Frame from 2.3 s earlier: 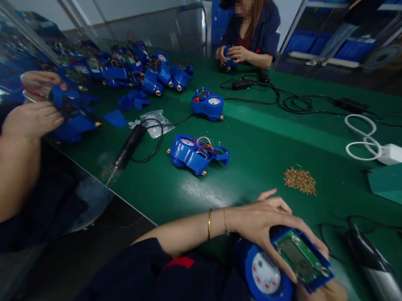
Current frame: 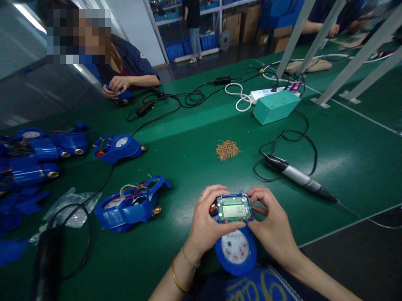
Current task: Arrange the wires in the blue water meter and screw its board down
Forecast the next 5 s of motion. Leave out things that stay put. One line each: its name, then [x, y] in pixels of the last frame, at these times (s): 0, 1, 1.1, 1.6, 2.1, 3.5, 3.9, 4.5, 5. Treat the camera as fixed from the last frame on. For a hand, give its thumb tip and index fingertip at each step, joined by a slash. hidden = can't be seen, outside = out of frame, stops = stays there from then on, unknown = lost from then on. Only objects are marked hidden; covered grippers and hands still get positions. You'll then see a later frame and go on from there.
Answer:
blue water meter with LCD board: [236, 230] [238, 234] [239, 234] [239, 238] [240, 235] [238, 235] [236, 233] stops
left hand: [246, 225]/[231, 198] [249, 228]/[231, 200] [251, 229]/[232, 200] [245, 234]/[229, 196] [243, 233]/[231, 200] [238, 233]/[231, 199] [238, 234]/[230, 199] [235, 237]/[228, 201] [238, 238]/[231, 201]
right hand: [246, 213]/[249, 207] [253, 223]/[246, 215] [255, 223]/[246, 213] [255, 224]/[247, 208] [251, 218]/[244, 193] [243, 220]/[239, 196] [243, 221]/[237, 199] [221, 161]/[227, 161] [227, 165]/[230, 165]

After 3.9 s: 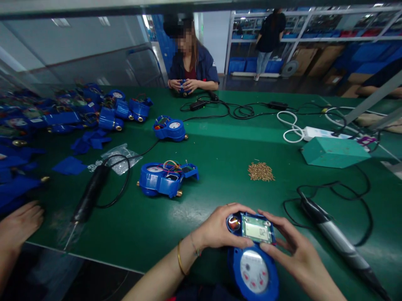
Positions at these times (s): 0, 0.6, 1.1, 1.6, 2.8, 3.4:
blue water meter with LCD board: [252, 251] [252, 249] [257, 253] [259, 253] [266, 256] [264, 255]
small brass screw: hidden hidden hidden [267, 188] [247, 211] [248, 205]
left hand: [258, 252]/[258, 216] [255, 253]/[254, 217] [257, 256]/[257, 218] [258, 253]/[259, 217] [261, 253]/[253, 213] [259, 253]/[254, 209]
right hand: [263, 244]/[261, 220] [252, 178]/[256, 180] [255, 184]/[258, 185] [267, 187]/[267, 188] [246, 213]/[254, 220] [250, 201]/[259, 205]

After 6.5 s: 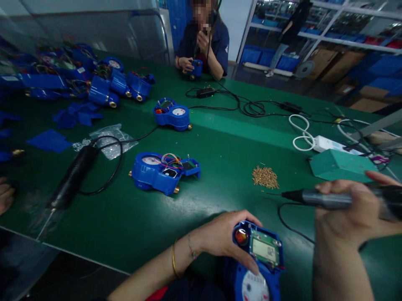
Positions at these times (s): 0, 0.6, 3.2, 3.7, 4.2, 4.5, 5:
blue water meter with LCD board: [256, 265] [255, 261] [256, 268] [257, 270] [252, 265] [256, 275] [256, 272]
silver and black electric screwdriver: [342, 200] [337, 204] hidden hidden hidden [308, 237] [312, 249]
left hand: [265, 282]/[262, 229] [253, 210]/[250, 195] [254, 273]/[240, 237] [256, 272]/[240, 240] [253, 268]/[228, 211] [270, 280]/[262, 211] [269, 271]/[268, 214]
right hand: [348, 186]/[375, 179] [361, 198]/[371, 181] unknown

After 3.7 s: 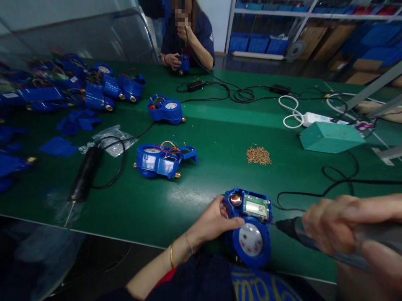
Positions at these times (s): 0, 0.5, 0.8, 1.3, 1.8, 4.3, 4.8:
blue water meter with LCD board: [249, 225] [245, 223] [246, 225] [246, 224] [244, 225] [214, 114] [214, 114]
silver and black electric screwdriver: hidden hidden [295, 198] [297, 206] [314, 206] hidden hidden
left hand: [247, 224]/[235, 206] [245, 223]/[224, 186] [259, 229]/[249, 178] [258, 223]/[256, 181] [259, 223]/[259, 188] unknown

